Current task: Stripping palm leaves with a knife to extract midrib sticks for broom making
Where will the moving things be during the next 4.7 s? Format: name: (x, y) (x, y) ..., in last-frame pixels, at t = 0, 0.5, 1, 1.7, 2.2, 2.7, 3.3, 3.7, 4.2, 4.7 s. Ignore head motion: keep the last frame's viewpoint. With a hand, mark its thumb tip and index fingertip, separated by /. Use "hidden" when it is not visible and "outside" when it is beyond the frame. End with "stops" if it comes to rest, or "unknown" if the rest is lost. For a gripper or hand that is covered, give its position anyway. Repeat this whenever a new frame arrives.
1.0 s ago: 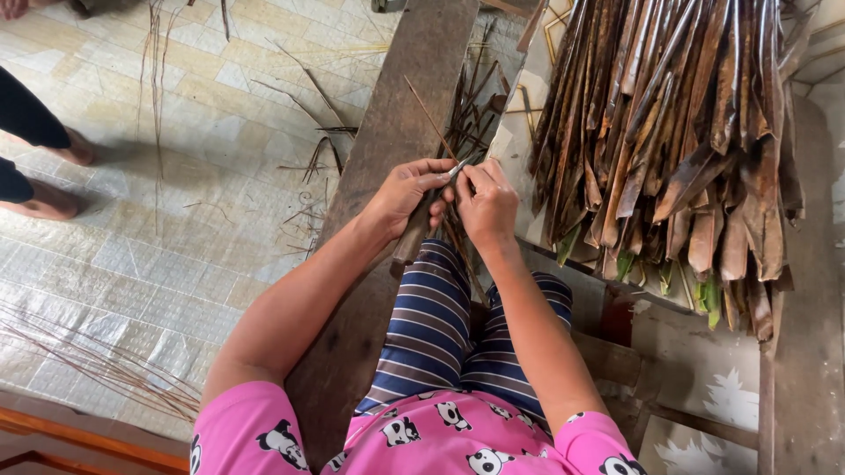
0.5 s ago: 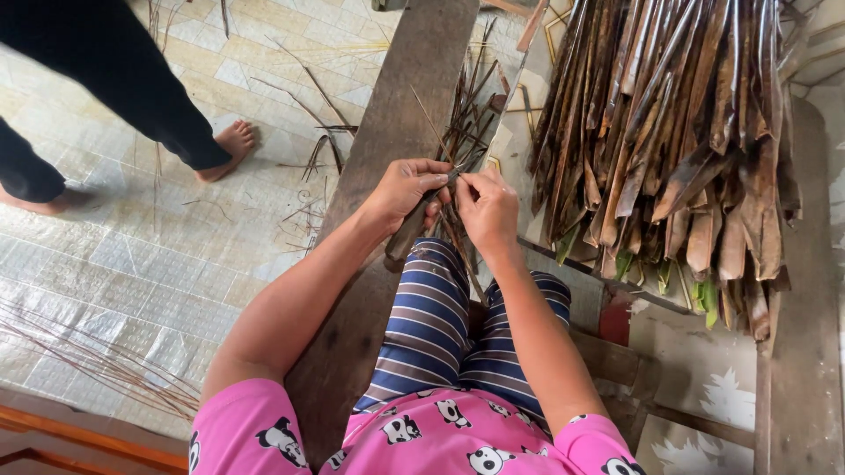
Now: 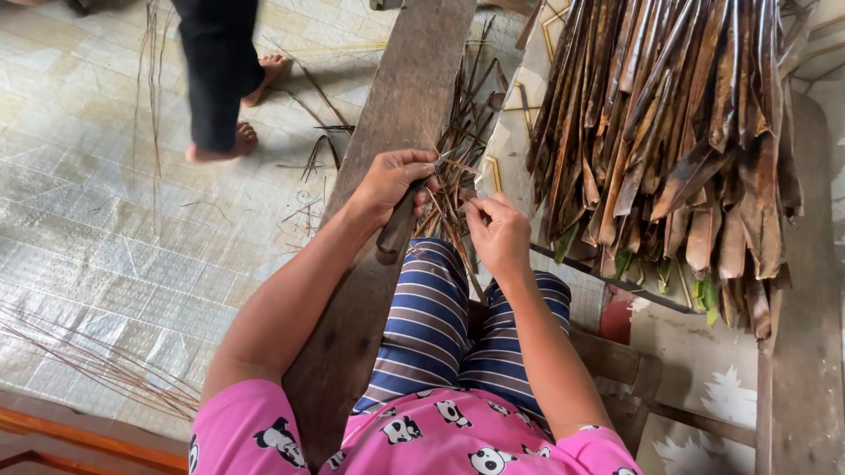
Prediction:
knife with a dark wooden handle: (408, 203) (402, 197) (408, 197) (408, 197) (413, 198) (417, 202) (419, 205) (413, 205) (394, 187) (415, 207)
thin brown palm leaf midrib: (479, 211) (497, 258) (504, 249) (496, 260) (498, 249) (497, 245) (497, 232) (492, 226) (489, 218) (492, 225)
left hand: (434, 166)/(437, 160) (422, 160)/(422, 153) (428, 159)/(428, 144) (424, 154)/(427, 146) (435, 159)/(439, 154) (440, 166)/(447, 155) (446, 171)/(453, 157) (443, 171)/(450, 161) (412, 144)/(418, 132) (445, 173)/(453, 162)
right hand: (465, 205)/(464, 206) (490, 255)/(488, 256) (493, 241)/(489, 241) (462, 166)/(456, 172) (467, 154)/(461, 155) (462, 157)/(458, 164) (458, 169)/(457, 175) stops

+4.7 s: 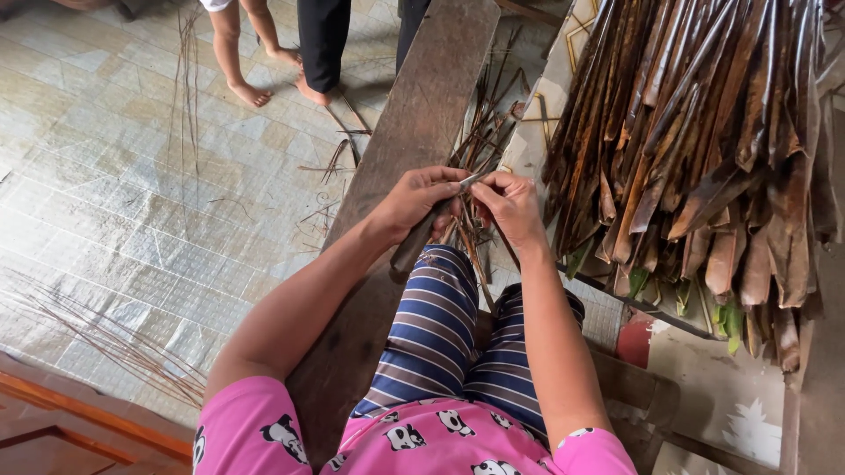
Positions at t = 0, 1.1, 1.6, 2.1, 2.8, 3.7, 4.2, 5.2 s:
knife with a dark wooden handle: (428, 219) (423, 216) (427, 220) (420, 215) (393, 174) (411, 206) (394, 182) (423, 215)
thin brown palm leaf midrib: (504, 240) (503, 240) (502, 240) (501, 239) (503, 237) (480, 203) (480, 204) (472, 203)
left hand: (459, 187)/(468, 176) (452, 179)/(461, 172) (458, 187)/(465, 177) (449, 178)/(457, 171) (399, 135)/(404, 126) (434, 166)/(442, 153) (391, 131)/(396, 119) (443, 177)/(447, 169)

